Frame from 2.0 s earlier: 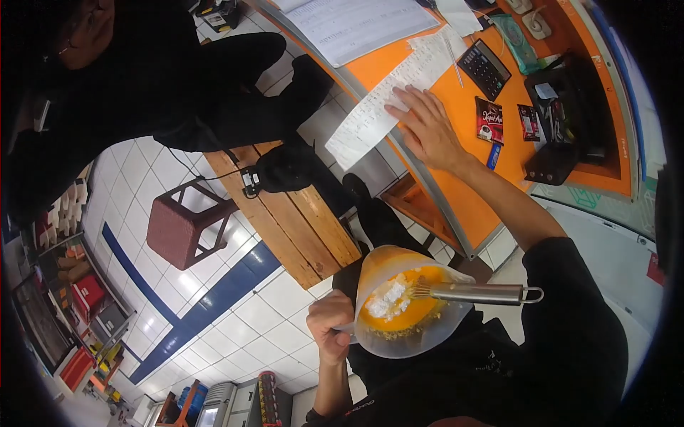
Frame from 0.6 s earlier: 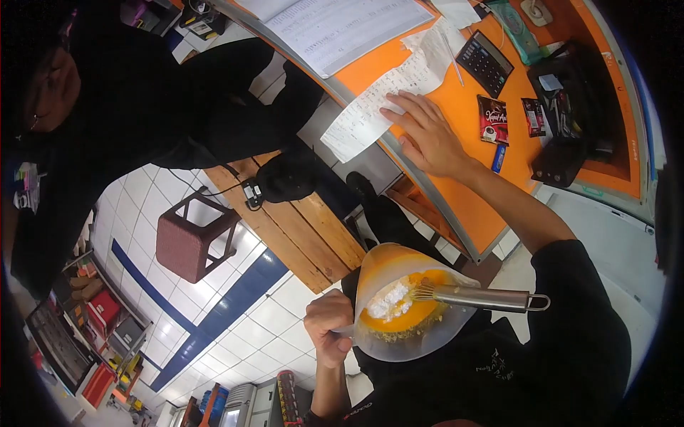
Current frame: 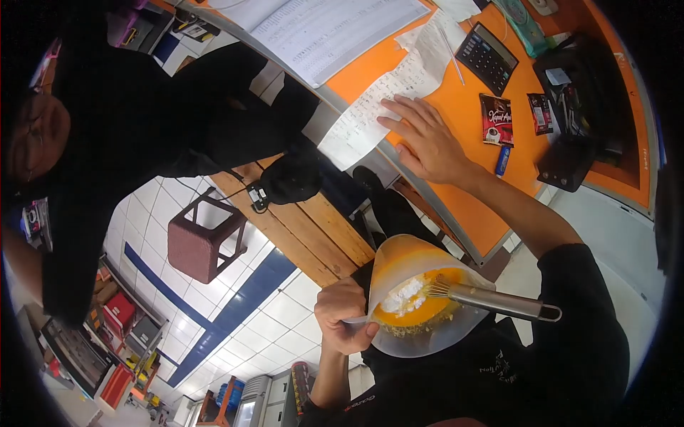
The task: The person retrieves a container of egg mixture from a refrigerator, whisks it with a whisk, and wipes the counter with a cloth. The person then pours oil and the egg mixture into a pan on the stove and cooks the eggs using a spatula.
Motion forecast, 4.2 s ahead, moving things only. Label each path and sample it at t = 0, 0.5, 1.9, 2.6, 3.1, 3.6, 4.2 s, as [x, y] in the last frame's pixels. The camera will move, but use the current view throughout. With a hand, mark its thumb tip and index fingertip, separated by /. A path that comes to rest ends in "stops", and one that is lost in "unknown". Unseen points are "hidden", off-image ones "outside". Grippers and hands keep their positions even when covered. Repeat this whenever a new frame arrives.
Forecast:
clear plastic jug of egg mixture: [423, 297] [431, 279] [419, 298] [422, 304] stops
left hand: [376, 323]/[356, 322] [383, 308]/[360, 309] [365, 330]/[344, 328] [368, 337]/[355, 329] [372, 340]/[353, 338] [379, 336]/[354, 336] [373, 335]/[350, 335]
right hand: [405, 145]/[386, 121] [403, 144]/[381, 120] [394, 27]/[386, 3] [386, 31]/outside [385, 31]/[384, 1] stops

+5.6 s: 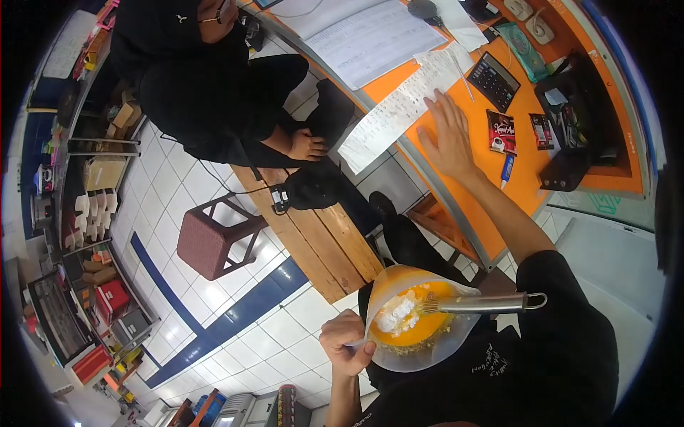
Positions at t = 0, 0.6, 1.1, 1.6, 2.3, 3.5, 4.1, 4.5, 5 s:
clear plastic jug of egg mixture: [417, 318] [414, 325] [419, 319] [417, 315] [421, 345] outside outside [146, 417] [130, 397]
steel whisk: [479, 304] [479, 304] [479, 304] [479, 304] [479, 304] outside outside [128, 426] [117, 401]
left hand: [377, 339]/[361, 343] [375, 344]/[362, 348] [378, 333]/[364, 341] [378, 334]/[369, 334] [384, 367]/[374, 366] outside outside [153, 425]/outside [133, 404]/[136, 405]
right hand: [423, 129]/[430, 100] [426, 128]/[432, 110] [425, 129]/[429, 106] [426, 128]/[429, 112] [425, 128]/[430, 114] outside outside outside/[127, 426] [116, 405]/[116, 402]

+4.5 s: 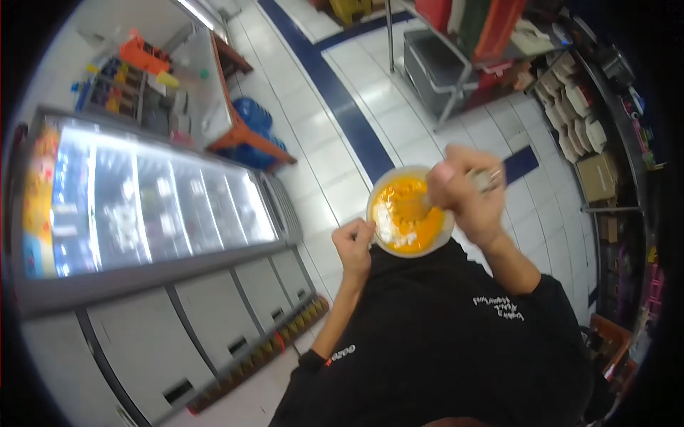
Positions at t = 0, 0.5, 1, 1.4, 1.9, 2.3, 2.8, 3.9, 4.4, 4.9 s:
clear plastic jug of egg mixture: [409, 212] [342, 28] outside outside outside outside outside outside outside outside
steel whisk: [449, 192] outside outside outside outside outside outside stops
left hand: [371, 219]/[367, 239] [316, 22]/[316, 34] outside outside outside outside outside outside outside outside
right hand: [439, 164]/[458, 193] outside outside outside outside outside outside outside outside outside

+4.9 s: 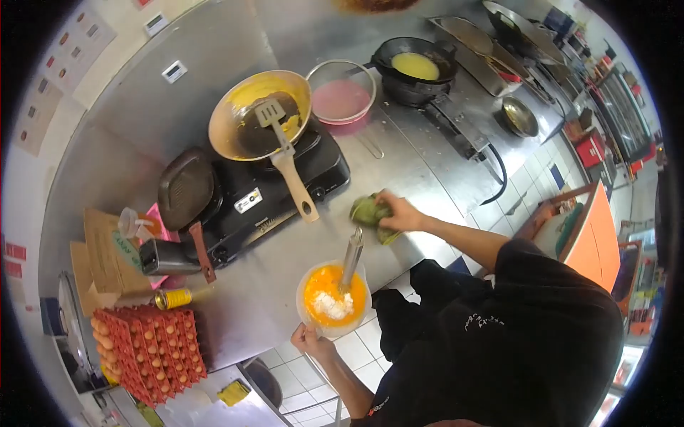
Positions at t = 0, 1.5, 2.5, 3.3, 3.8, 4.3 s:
clear plastic jug of egg mixture: [333, 299] [388, 216] [399, 218] stops
green cloth: [373, 216] [434, 193] [508, 130] [526, 189] [487, 41] [459, 40]
left hand: [302, 325]/[311, 334] [375, 241]/[370, 242] [369, 248]/[355, 245] [359, 256]/[342, 259] [362, 316]/[340, 314] [402, 327]/[381, 330]
right hand: [386, 220]/[380, 206] [439, 207]/[433, 194] [522, 145]/[514, 136] [540, 187]/[531, 178] [505, 37]/[497, 30] [474, 29]/[462, 28]

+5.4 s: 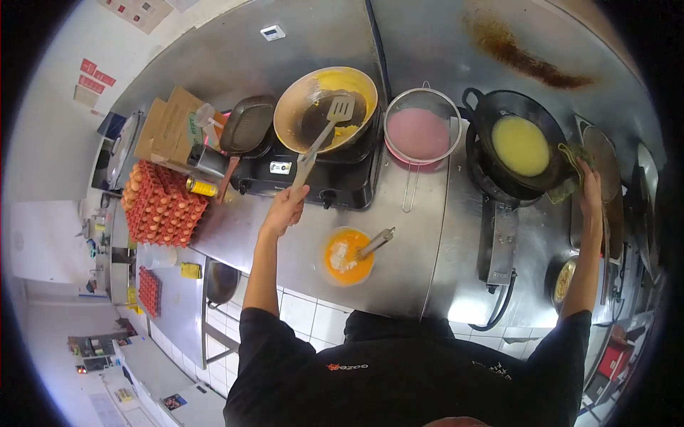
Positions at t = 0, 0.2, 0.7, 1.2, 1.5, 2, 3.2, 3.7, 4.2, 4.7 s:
green cloth: [570, 171] [558, 161] [441, 135] [383, 134] [384, 132] [433, 148] [446, 276] stops
black two-handled wok: [517, 142] [504, 126] [379, 113] [334, 123] [338, 120] [331, 117] stops
beige frying pan: [326, 111] [318, 107] [243, 121] [217, 144] [232, 131] [325, 84] [523, 152] [516, 141] stops
left hand: [308, 188]/[301, 200] [297, 189]/[290, 202] [213, 216]/[211, 232] [196, 242]/[197, 257] [202, 235]/[201, 250] [261, 222]/[254, 239] [529, 239]/[520, 246] [253, 249]/[256, 236] [225, 224]/[221, 223] [228, 225]/[224, 222]
right hand: [582, 162]/[577, 156] [575, 146]/[569, 143] [446, 120]/[443, 119] [382, 121]/[383, 120] [383, 120]/[386, 119] [442, 146]/[453, 144] [498, 281]/[491, 283] [431, 312]/[424, 310] [189, 128]/[193, 126] [197, 136]/[199, 134]

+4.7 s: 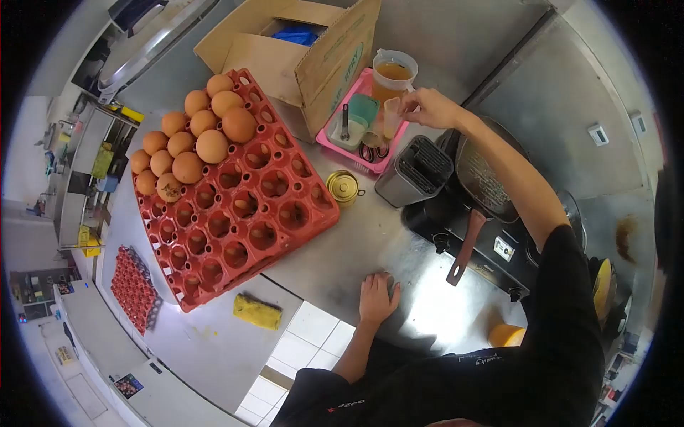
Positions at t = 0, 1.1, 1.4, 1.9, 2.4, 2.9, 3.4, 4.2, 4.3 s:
clear measuring jug of oil: [392, 77] [393, 79] [395, 76] [467, 55] [620, 267] [609, 358] [603, 354] [598, 343] [598, 343]
left hand: [397, 285]/[388, 276] [398, 285]/[391, 277] [399, 285]/[391, 277] [402, 288]/[393, 279] [410, 293]/[401, 281] [416, 295]/[400, 285] [413, 303]/[391, 295] [409, 310]/[388, 301] [409, 311]/[388, 301]
right hand: [407, 113]/[405, 109] [408, 76]/[410, 93] [413, 72]/[409, 89] [509, 59]/[503, 82] [639, 285]/[625, 293] [615, 368]/[606, 365] [610, 359]/[600, 364] [606, 345]/[597, 350] [605, 345]/[596, 351]

